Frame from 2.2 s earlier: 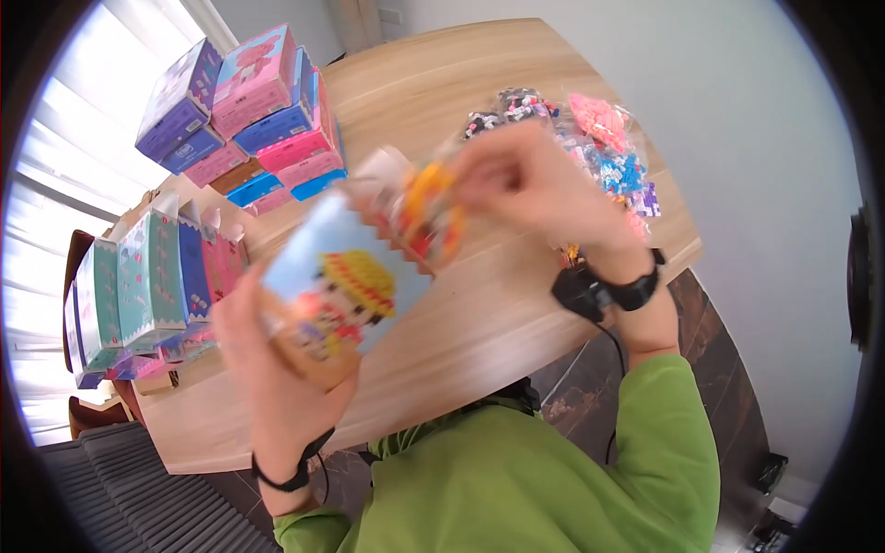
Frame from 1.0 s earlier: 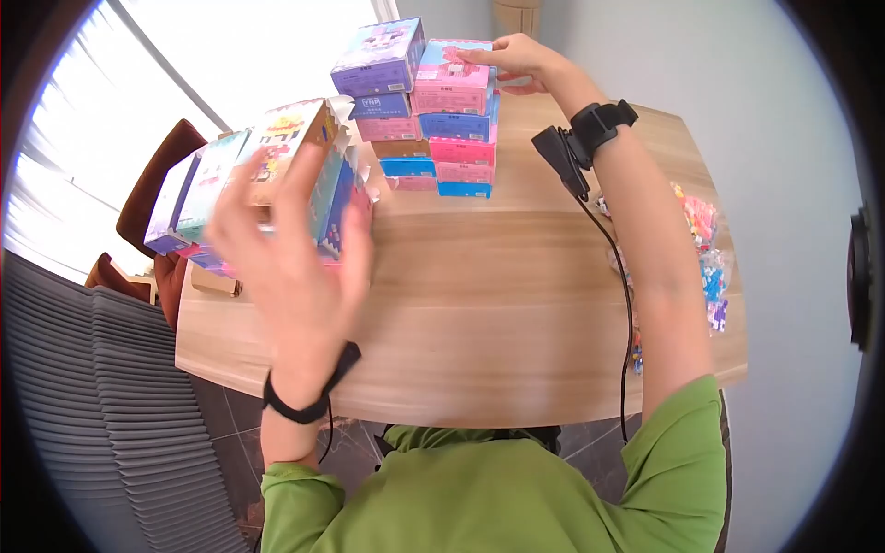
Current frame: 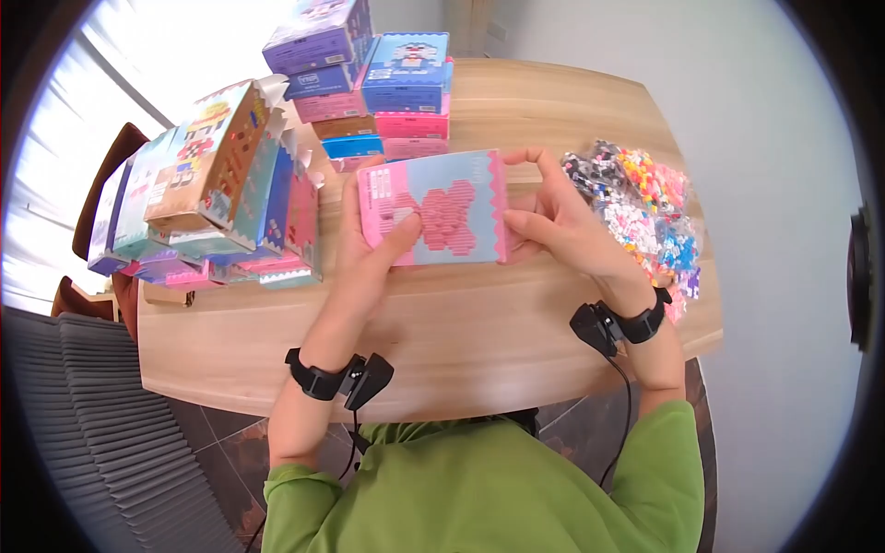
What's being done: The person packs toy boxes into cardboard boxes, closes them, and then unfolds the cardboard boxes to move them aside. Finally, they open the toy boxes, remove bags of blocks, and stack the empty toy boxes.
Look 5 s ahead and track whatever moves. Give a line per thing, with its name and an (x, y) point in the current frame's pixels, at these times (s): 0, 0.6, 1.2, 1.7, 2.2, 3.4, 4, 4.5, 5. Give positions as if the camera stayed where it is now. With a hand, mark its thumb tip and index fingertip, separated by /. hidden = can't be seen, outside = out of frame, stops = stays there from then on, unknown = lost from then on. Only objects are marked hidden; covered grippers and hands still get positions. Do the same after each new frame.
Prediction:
pink bear toy box: (433, 209) (438, 220) (443, 225) (446, 241) (428, 242) (346, 226) (343, 239) stops
clear bag of pale pink blocks: hidden hidden hidden hidden (522, 208) (687, 215) (673, 217) stops
left hand: (422, 214)/(382, 156) (410, 221)/(382, 170) (419, 233)/(374, 174) (437, 250)/(390, 180) (418, 252)/(381, 203) (380, 214)/(341, 186) (217, 283)/(210, 263) (234, 256)/(178, 191) (224, 243)/(169, 175)
right hand: (506, 213)/(501, 165) (495, 240)/(470, 165) (519, 216)/(516, 143) (494, 262)/(483, 248) (513, 241)/(510, 240) (702, 220)/(706, 213) (523, 205)/(512, 192) (305, 134)/(303, 135) (305, 170)/(302, 161)

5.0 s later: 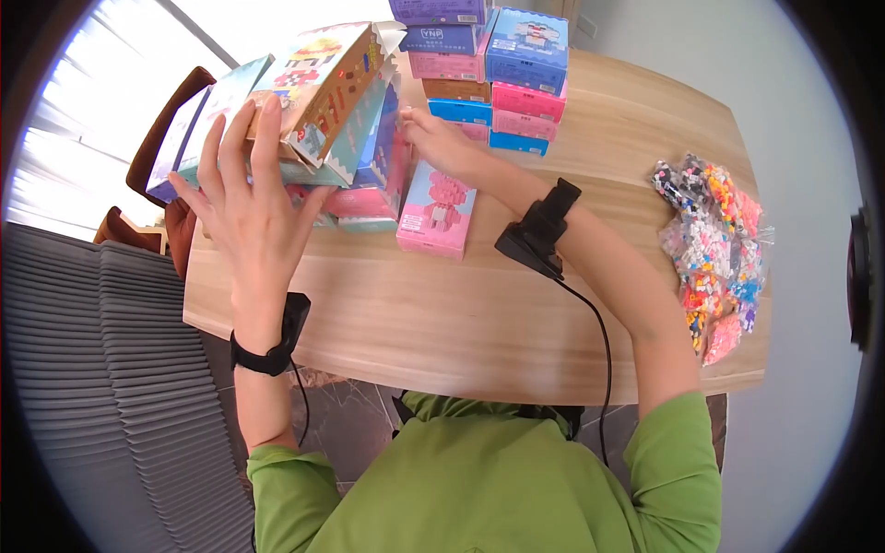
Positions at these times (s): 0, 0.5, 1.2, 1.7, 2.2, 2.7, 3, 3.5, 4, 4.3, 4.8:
pink bear toy box: (438, 207) (438, 207) (424, 187) (431, 192) stops
blue Doraemon toy box: (528, 48) (528, 48) (528, 48) (528, 48) (528, 48) (508, 46) (521, 44) (593, 55) (602, 61) stops
pink Hello Kitty toy box: (527, 101) (527, 101) (527, 101) (527, 101) (527, 101) (511, 100) (528, 101) (606, 109) stops
pink bear toy box: (524, 124) (524, 124) (524, 124) (524, 124) (524, 124) (509, 124) (528, 127) (594, 136) stops
blue Captain America toy box: (519, 142) (519, 142) (519, 142) (519, 142) (519, 142) (509, 143) (525, 145) (586, 153) stops
stack of closed toy boxes with purple top: (448, 62) (448, 62) (448, 62) (448, 62) (448, 62) (437, 43) (449, 42) (531, 62) stops
left hand: (316, 185)/(274, 100) (155, 206)/(174, 190) (214, 173)/(234, 161) (244, 247)/(246, 250) (459, 138)/(423, 109) (450, 120)/(418, 103) (472, 121)/(436, 94) (495, 185)/(512, 123) (453, 217)/(500, 174) (468, 218)/(484, 171) (256, 169)/(280, 35)
right hand: (407, 127)/(401, 117) (471, 204)/(475, 199) (429, 188)/(456, 160) (573, 194)/(578, 200) (578, 62)/(557, 81) (567, 53)/(538, 60) (572, 50)/(534, 60) (648, 47)/(615, 53) (610, 33)/(612, 42) (675, 18)/(674, 12) (436, 127)/(454, 88)

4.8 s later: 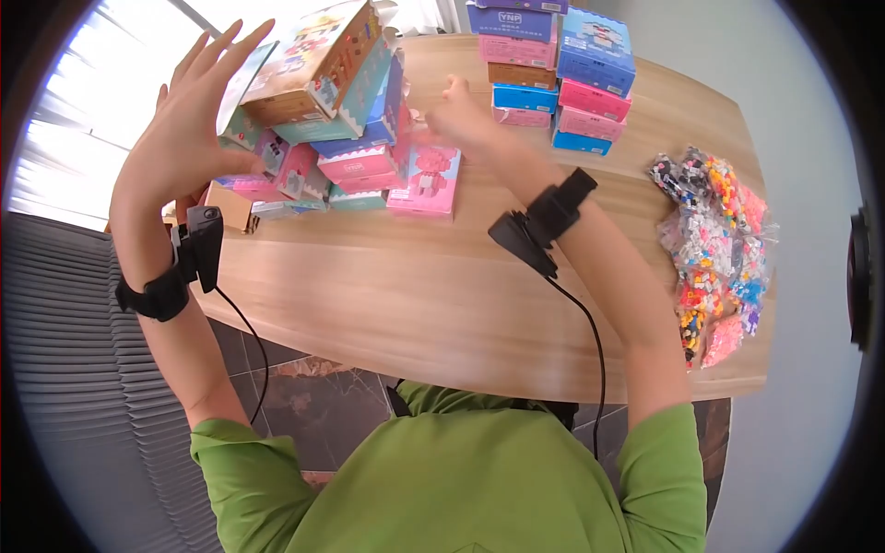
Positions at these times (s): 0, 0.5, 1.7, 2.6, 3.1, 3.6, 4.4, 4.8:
blue Doraemon toy box: (596, 51) (596, 51) (590, 48) (616, 74) (524, 223) (513, 227) (495, 185) (511, 216)
left hand: (250, 152)/(270, 29) (252, 179)/(237, 77) (465, 243)/(488, 216) (577, 97)/(580, 89) (494, 188)/(489, 157) (495, 194)/(491, 175) (473, 162)/(462, 144) (489, 182)/(474, 148)
right hand: (428, 115)/(449, 79) (400, 142)/(390, 109) (591, 26)/(619, 7) (670, 58)/(693, 83) (592, 248)/(594, 201) (573, 253)/(549, 183) (615, 180)/(596, 152) (550, 238)/(525, 208)

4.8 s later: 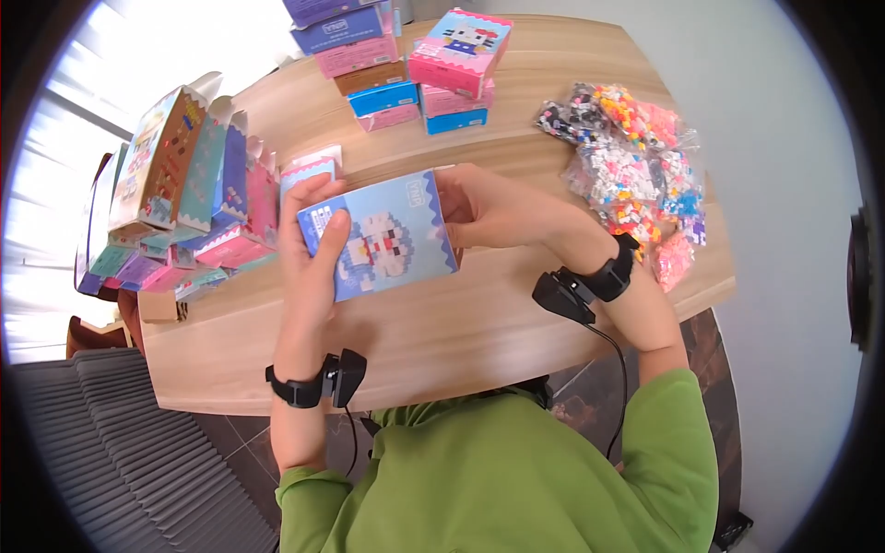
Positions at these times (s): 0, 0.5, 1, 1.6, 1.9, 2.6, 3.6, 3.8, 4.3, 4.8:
blue Doraemon toy box: (379, 235) (408, 238) (318, 184) (300, 177) (286, 195) stops
bag of pink blocks: hidden hidden (693, 101) (655, 143) hidden hidden (663, 135) stops
pink Hello Kitty toy box: (460, 51) (460, 51) (460, 51) (460, 51) (460, 51) (468, 64) (409, 187) (417, 202) (337, 194) (300, 184)
bag of dark blue and white blocks: hidden hidden hidden hidden hidden hidden hidden hidden (479, 112) (595, 130)
left hand: (347, 208)/(328, 178) (388, 261)/(369, 193) (335, 226)/(277, 174) (333, 190)/(320, 144) (346, 191)/(328, 142) (444, 189)/(395, 118) (400, 201)/(341, 135) (420, 244)/(341, 127) (354, 236)/(278, 158) (323, 213)/(268, 179)
right hand: (429, 240)/(395, 219) (445, 267)/(412, 235) (707, 142)/(704, 130) (672, 167)/(652, 142) (611, 110)/(606, 81) (506, 16)/outside (466, 176)/(467, 157) (464, 181)/(454, 164) (548, 107)/(546, 107) (651, 185)/(647, 177)

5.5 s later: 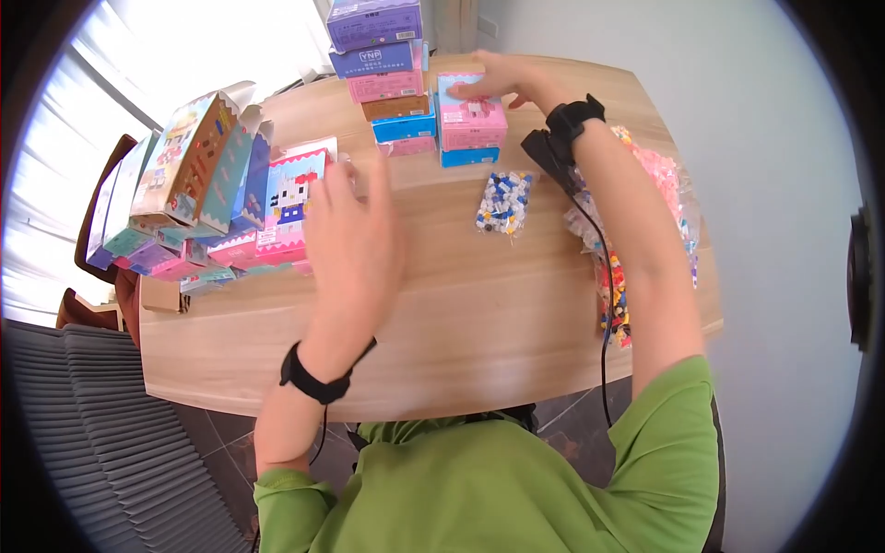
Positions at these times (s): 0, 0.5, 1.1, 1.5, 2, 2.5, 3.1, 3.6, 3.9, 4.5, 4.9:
bag of dark blue and white blocks: (503, 202) (503, 202) (503, 202) (503, 202) (503, 202) (507, 186) (526, 204) stops
pink bear toy box: (470, 109) (469, 144) (479, 225) (375, 167) (280, 170) (333, 150) (353, 209) (370, 207) (311, 162) (288, 179) (288, 179)
bag of purple and white blocks: hidden hidden hidden (656, 117) (671, 177) stops
blue Captain America toy box: (470, 156) (470, 156) (470, 156) (470, 156) (470, 156) (470, 156) (470, 156) (470, 156) (470, 156) (470, 156) (467, 138)
left hand: (376, 215)/(375, 161) (463, 200)/(414, 147) (453, 262)/(428, 159) (365, 241)/(301, 164) (294, 208)/(218, 162) (329, 205)/(291, 152) (403, 260)/(309, 181) (386, 287)/(271, 182) (249, 293)/(155, 261) (332, 245)/(332, 203) (439, 268)/(446, 236)
right hand: (452, 94)/(474, 72) (494, 113)/(489, 123) (490, 226)/(488, 204) (684, 151)/(685, 139) (703, 212)/(692, 193) (488, 243)/(474, 218) (413, 182)/(383, 171) (406, 175)/(382, 170) (339, 118)/(335, 142) (459, 74)/(479, 53) (459, 126)/(483, 112)

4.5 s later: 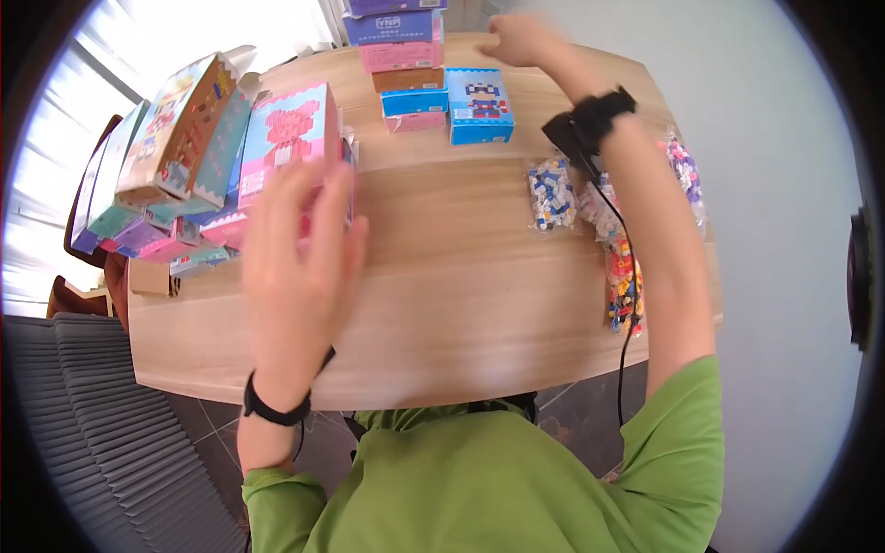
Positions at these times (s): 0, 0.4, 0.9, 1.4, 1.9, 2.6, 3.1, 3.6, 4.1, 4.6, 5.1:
blue Captain America toy box: (478, 105) (483, 117) (481, 177) (497, 205) (497, 214) (507, 203) (485, 209) (487, 214) (481, 213) (476, 205) (393, 194)
bag of light blue blocks: hidden hidden hidden hidden hidden (565, 166) (581, 266) (559, 253) (566, 242) stops
left hand: (343, 223)/(347, 175) (454, 251)/(465, 217) (412, 184)/(358, 140) (435, 216)/(388, 160) (431, 231)/(376, 180) (455, 213)/(400, 156) (450, 221)/(401, 170) (447, 225)/(406, 171) (443, 227)/(402, 169) (456, 223)/(417, 170) (381, 307)/(346, 234)
right hand: (473, 52)/(495, 32) (470, 104)/(495, 93) (544, 165)/(525, 159) (521, 179)/(515, 175) (507, 183)/(501, 176) (582, 153)/(577, 158) (610, 271)/(619, 226) (570, 278)/(573, 221) (659, 285)/(709, 245) (633, 290)/(654, 227) (497, 125)/(497, 110)

